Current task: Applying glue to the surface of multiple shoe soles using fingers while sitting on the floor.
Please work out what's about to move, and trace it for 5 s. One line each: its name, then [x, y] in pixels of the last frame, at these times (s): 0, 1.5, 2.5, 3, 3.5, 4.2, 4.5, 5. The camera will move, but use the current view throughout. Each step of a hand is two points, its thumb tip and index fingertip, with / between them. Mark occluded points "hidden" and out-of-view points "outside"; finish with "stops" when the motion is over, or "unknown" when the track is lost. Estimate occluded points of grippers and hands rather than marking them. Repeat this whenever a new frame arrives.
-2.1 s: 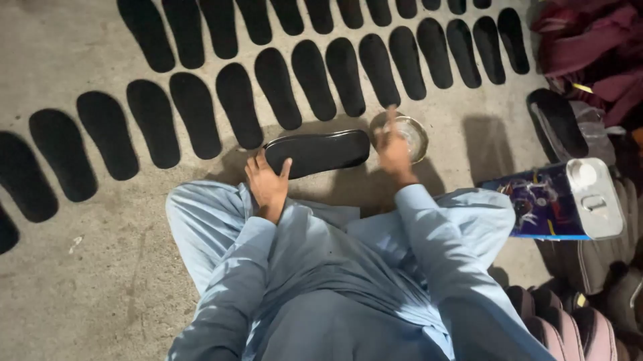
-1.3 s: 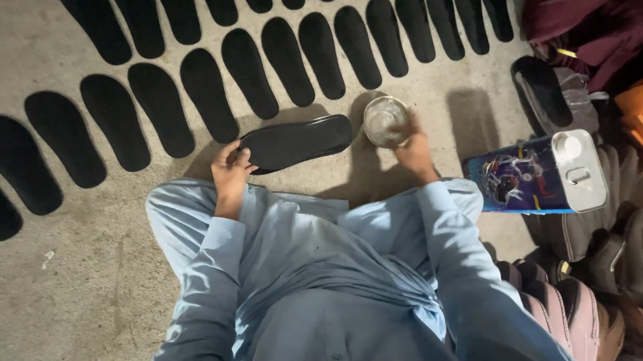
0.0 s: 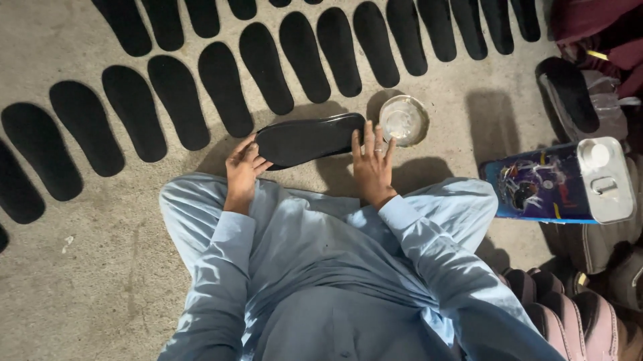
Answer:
left hand: [255, 145]/[255, 135] [253, 145]/[254, 137] [216, 144]/[257, 141] [216, 140]/[254, 139] stops
right hand: [357, 160]/[354, 133] [301, 154]/[293, 127] [336, 159]/[339, 126] [403, 145]/[418, 111] [366, 163]/[366, 119] [362, 165]/[357, 130] [343, 175]/[332, 142] [350, 164]/[346, 134]

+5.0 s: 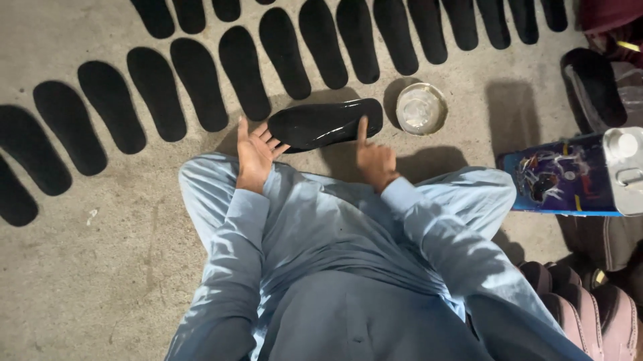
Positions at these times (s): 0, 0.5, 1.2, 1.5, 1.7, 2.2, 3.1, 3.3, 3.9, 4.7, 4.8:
right hand: [369, 149]/[366, 119] [305, 179]/[291, 144] [301, 161]/[292, 131] [336, 149]/[340, 116] [394, 125]/[420, 106] [414, 157]/[420, 134] [294, 145]/[270, 127] [298, 172]/[269, 130] [314, 151]/[291, 110] [291, 150]/[299, 115] [285, 137]/[293, 109]

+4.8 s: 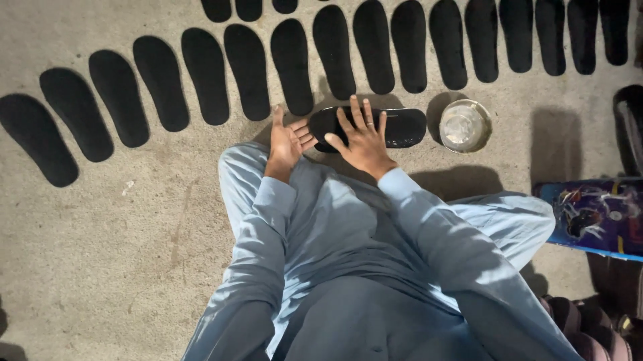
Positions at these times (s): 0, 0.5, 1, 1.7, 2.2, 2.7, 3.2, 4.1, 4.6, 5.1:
black shoe sole: [368, 127] [366, 126] [363, 128] [362, 127] [361, 125] [361, 126] [383, 119] outside [630, 112] [609, 116]
left hand: [276, 106]/[309, 119] [277, 106]/[309, 119] [278, 109]/[309, 119] [278, 107]/[309, 118] [278, 107]/[310, 116] [280, 107]/[310, 116] [331, 104]/[356, 91] outside outside outside/[611, 70]
right hand: [327, 138]/[338, 110] [316, 138]/[323, 112] [348, 146]/[371, 116] [374, 177]/[394, 145] [335, 183]/[336, 149] [384, 182]/[398, 146] [523, 124]/[561, 111] [509, 118]/[528, 111] [464, 136]/[477, 129] [479, 128]/[492, 121]

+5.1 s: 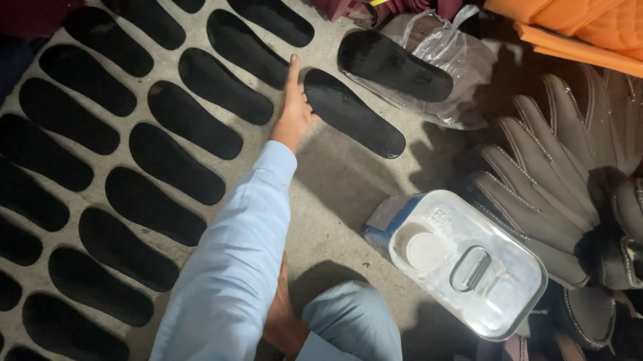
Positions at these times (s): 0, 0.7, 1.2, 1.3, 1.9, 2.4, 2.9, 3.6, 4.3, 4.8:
black shoe sole: hidden [168, 360] [168, 360] [168, 360] outside outside outside outside outside outside
left hand: [292, 56]/[303, 85] outside/[17, 311] outside outside outside outside outside outside outside outside
right hand: [232, 315]/[248, 272] [197, 316]/[218, 268] [215, 328]/[217, 288] outside/[200, 318] outside outside outside outside [213, 354]/[227, 289] [263, 333]/[253, 305]

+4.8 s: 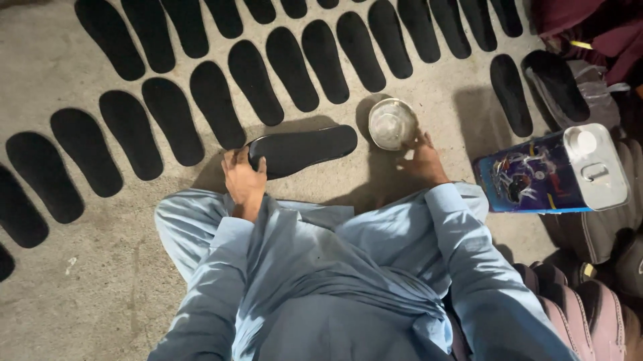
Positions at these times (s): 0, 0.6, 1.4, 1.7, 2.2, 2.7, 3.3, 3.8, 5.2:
left hand: [262, 161]/[247, 150] [253, 152]/[250, 149] [248, 153]/[249, 149] [248, 152]/[249, 149] [247, 152]/[248, 148] [247, 150]/[248, 147] [209, 148]/[251, 148] [216, 146]/[250, 152] [250, 153]/[251, 155]
right hand: [395, 163]/[400, 144] [354, 161]/[339, 124] [353, 163]/[351, 127] [357, 150]/[348, 124] [320, 154]/[312, 131] [284, 165]/[272, 134] [273, 190]/[238, 149] [373, 132]/[396, 112] [349, 181]/[338, 148]

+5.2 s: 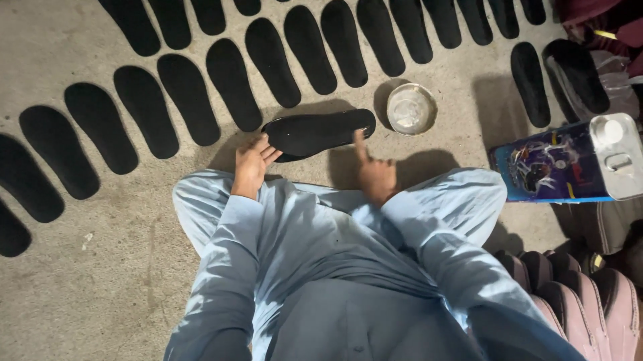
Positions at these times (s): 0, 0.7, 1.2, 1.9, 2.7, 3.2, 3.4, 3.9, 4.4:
left hand: [268, 135]/[269, 138] [266, 135]/[266, 139] [266, 134]/[265, 137] [256, 128]/[264, 134] [239, 130]/[268, 135] [224, 140]/[240, 140] [222, 140]/[238, 139] [219, 146]/[233, 139] [219, 149]/[232, 141]
right hand: [367, 167]/[358, 133] [336, 169]/[327, 137] [334, 164]/[343, 127] [327, 154]/[323, 125] [309, 167]/[292, 118] [290, 148]/[274, 120] [294, 149]/[277, 122] [292, 162]/[275, 152] [308, 160]/[284, 121]

